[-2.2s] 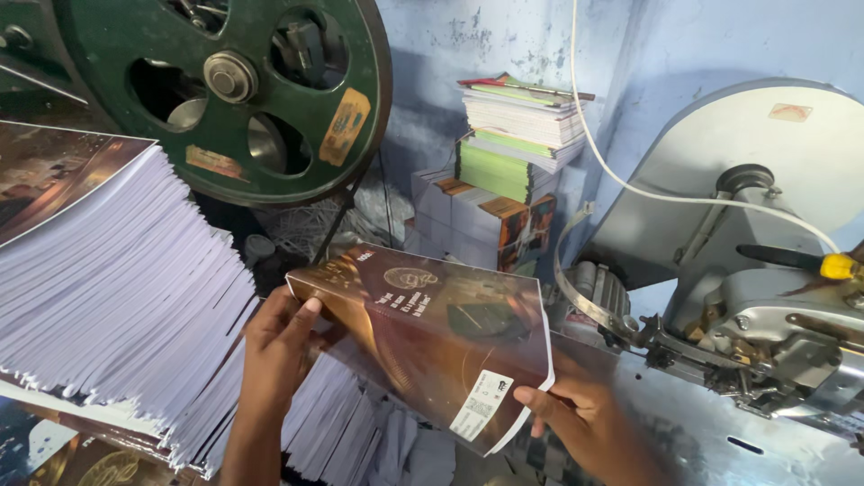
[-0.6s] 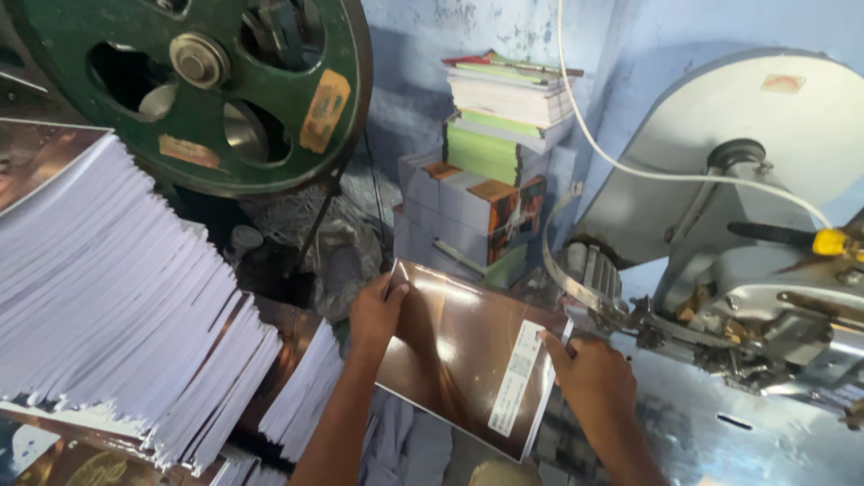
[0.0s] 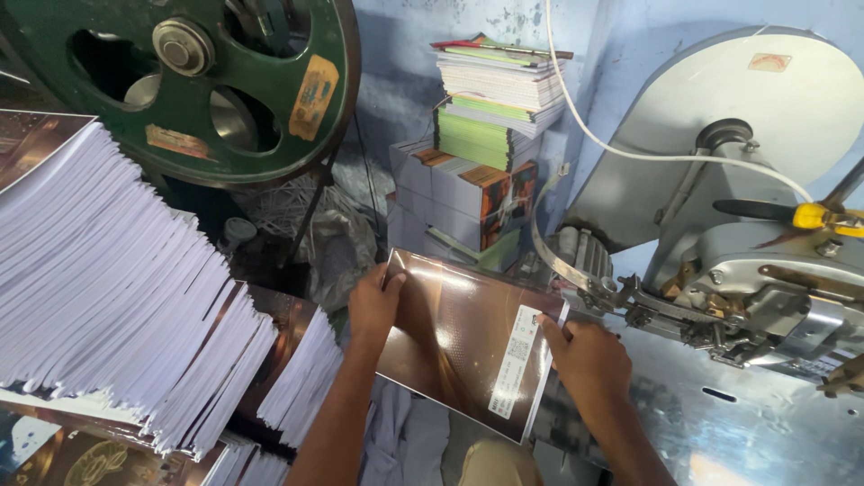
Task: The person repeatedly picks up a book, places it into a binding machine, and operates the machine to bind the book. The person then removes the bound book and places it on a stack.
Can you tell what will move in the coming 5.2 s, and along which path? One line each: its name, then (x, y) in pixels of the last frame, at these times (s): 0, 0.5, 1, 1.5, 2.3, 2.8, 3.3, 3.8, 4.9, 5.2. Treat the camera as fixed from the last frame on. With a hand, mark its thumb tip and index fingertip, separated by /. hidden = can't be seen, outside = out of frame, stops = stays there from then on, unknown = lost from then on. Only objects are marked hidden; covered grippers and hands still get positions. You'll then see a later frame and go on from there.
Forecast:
brown glossy notebook: (463, 343) (483, 351) (522, 366) (561, 379) (618, 400) (629, 401) (632, 404) (631, 403) (684, 416) (702, 423)
left hand: (401, 275)/(388, 263) (416, 284)/(401, 269) (454, 294)/(441, 277) (490, 305)/(472, 286) (538, 324)/(532, 292) (548, 329)/(543, 297) (551, 330)/(548, 300) (552, 329)/(546, 298) (605, 345)/(600, 316) (615, 352)/(610, 317)
right hand: (542, 322)/(562, 356) (563, 331)/(586, 353) (613, 346)/(634, 372) (658, 362)/(682, 394) (724, 383)/(736, 420) (736, 388)/(775, 377) (745, 396)/(764, 358) (745, 394)/(764, 355) (751, 399)/(761, 351) (737, 389)/(759, 351)

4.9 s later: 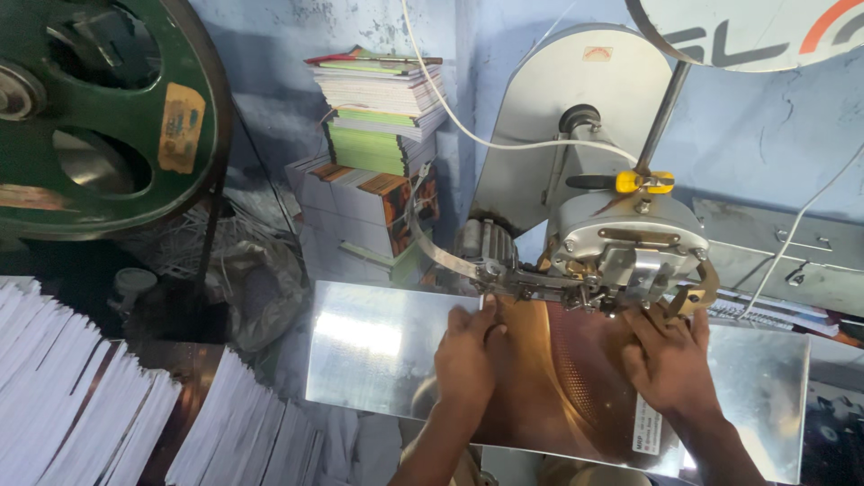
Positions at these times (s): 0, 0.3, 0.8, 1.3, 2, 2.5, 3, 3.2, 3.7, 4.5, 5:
brown glossy notebook: (576, 378) (590, 380) (601, 383) (607, 383) (634, 386) (645, 388) (672, 397) (675, 398) (676, 396) (684, 403) (687, 404)
left hand: (501, 328)/(494, 301) (510, 333)/(502, 301) (520, 341)/(512, 303) (524, 340)/(515, 302) (549, 344)/(544, 305) (556, 355)/(557, 322) (581, 355)/(581, 325) (585, 358)/(585, 326) (586, 360)/(584, 327) (591, 365)/(591, 329) (596, 374)/(596, 334)
right hand: (628, 349)/(630, 305) (613, 343)/(627, 305) (620, 347)/(639, 306) (624, 345)/(644, 307) (613, 346)/(631, 309) (607, 345)/(635, 304) (630, 349)/(635, 311) (634, 350)/(639, 308) (634, 348)/(638, 306) (642, 352)/(639, 310) (656, 355)/(658, 318)

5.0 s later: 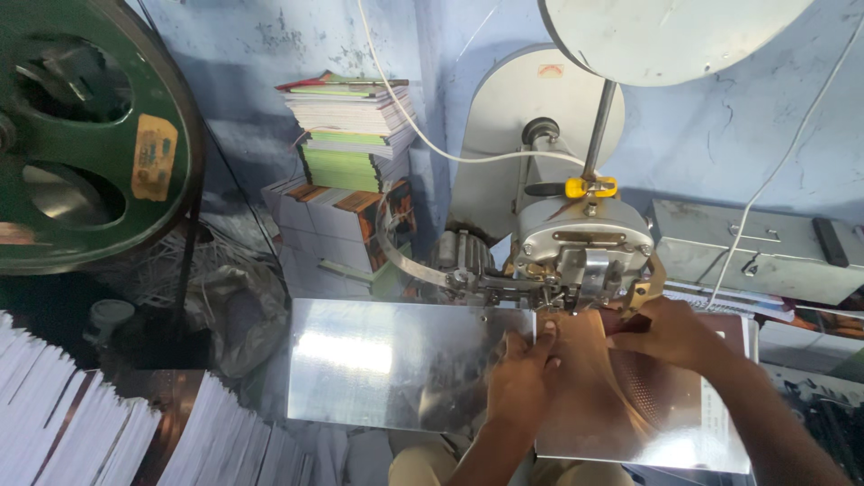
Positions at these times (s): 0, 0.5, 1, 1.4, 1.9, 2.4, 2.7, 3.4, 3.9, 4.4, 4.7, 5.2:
brown glossy notebook: (640, 386) (645, 387) (669, 382) (700, 385) (714, 385) (759, 363) (809, 338) (825, 284) (804, 353) (786, 354) (774, 355) (763, 354)
left hand: (556, 364)/(554, 326) (560, 373)/(556, 323) (565, 380)/(542, 315) (567, 380)/(543, 317) (579, 389)/(564, 336) (582, 390)/(564, 334) (585, 388)/(571, 330) (616, 395)/(600, 341) (620, 399)/(606, 350) (686, 383)/(675, 347) (686, 341)/(691, 355) (678, 340)/(680, 347)
right hand: (613, 344)/(613, 309) (657, 358)/(635, 305) (681, 346)/(675, 306) (716, 344)/(717, 306) (737, 343)/(739, 313) (826, 331)/(834, 324) outside outside (802, 374)/(790, 365) (735, 372)/(729, 355) (716, 380)/(708, 359) (715, 386)/(727, 364)

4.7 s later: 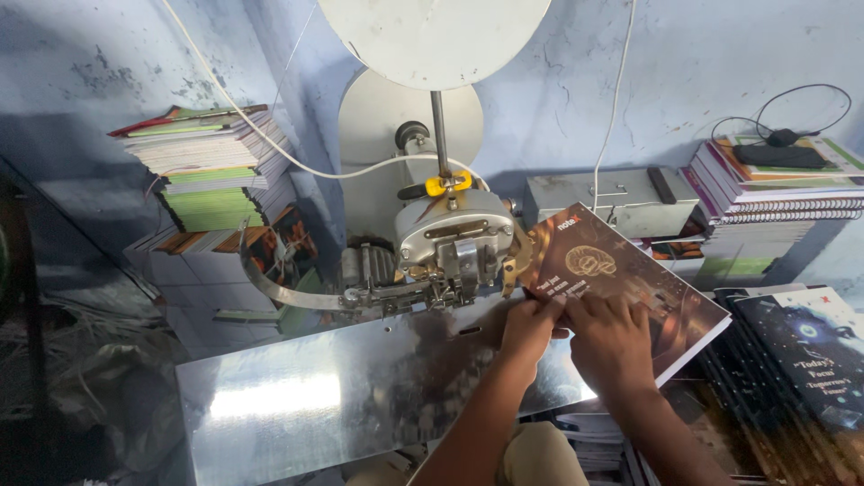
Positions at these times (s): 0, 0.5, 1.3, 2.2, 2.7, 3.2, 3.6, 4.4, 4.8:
brown glossy notebook: (621, 294) (614, 296) (616, 306) (646, 301) (726, 316) (740, 340) (691, 382) (649, 372) (647, 366)
left hand: (558, 300)/(566, 311) (554, 301)/(558, 306) (551, 303)/(554, 312) (550, 301)/(556, 316) (552, 306)/(558, 317) (553, 318)/(553, 326) stops
right hand: (583, 329)/(574, 312) (581, 335)/(587, 312) (673, 339)/(668, 344) (706, 358)/(700, 348) (785, 383)/(764, 379) (790, 409)/(769, 406) (719, 428)/(707, 426) (644, 408)/(647, 410) (645, 409)/(650, 410)

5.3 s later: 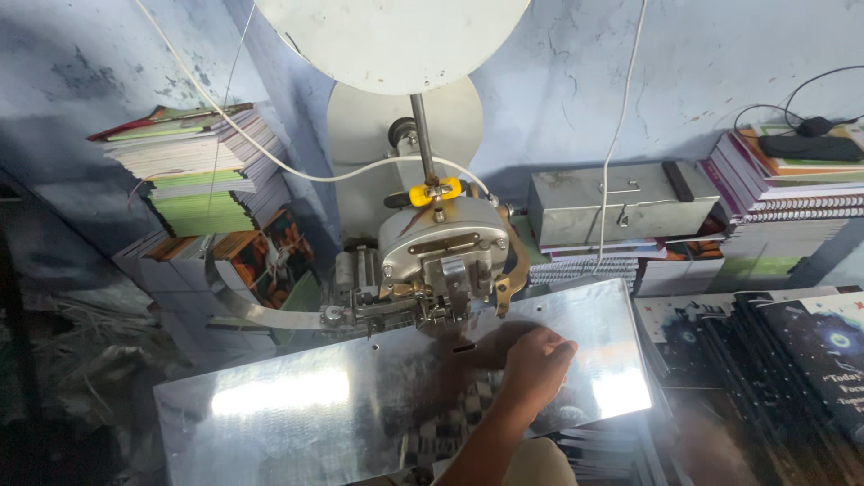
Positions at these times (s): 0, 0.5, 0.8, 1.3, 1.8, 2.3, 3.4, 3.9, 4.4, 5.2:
left hand: (573, 343)/(567, 347) (576, 342)/(567, 343) (571, 343)/(555, 327) (542, 368)/(528, 335) (440, 381)/(432, 356) (398, 378)/(394, 380) (363, 396)/(320, 355) (347, 409)/(312, 368) (296, 428)/(298, 388) (201, 434)/(189, 400)
right hand: (676, 407)/(687, 405) (686, 318)/(705, 308) (625, 317)/(640, 294) (541, 339)/(567, 286) (536, 336)/(566, 286) (537, 342)/(558, 295) (447, 381)/(439, 353) (394, 383)/(372, 355) (337, 388)/(307, 364) (272, 402)/(245, 370)

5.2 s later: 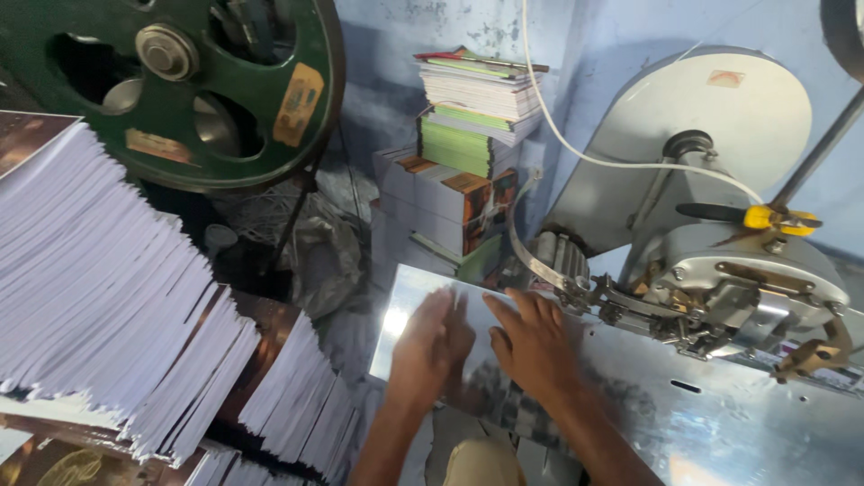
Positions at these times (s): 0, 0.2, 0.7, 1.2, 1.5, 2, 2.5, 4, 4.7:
brown glossy notebook: (19, 136) (19, 136) (19, 136) (19, 136) (19, 136) outside outside (8, 255) (164, 272)
left hand: (438, 326)/(444, 295) (390, 298)/(398, 259) (275, 264)/(261, 220) (19, 252)/outside outside outside outside (116, 382)/(140, 327) (205, 381)/(211, 354)
right hand: (494, 333)/(488, 295) (494, 332)/(491, 296) (492, 333)/(489, 297) (491, 335)/(488, 298) (489, 335)/(486, 298) (488, 335)/(485, 299) (485, 329)/(487, 298) (218, 269)/(203, 273) (316, 297)/(306, 261)

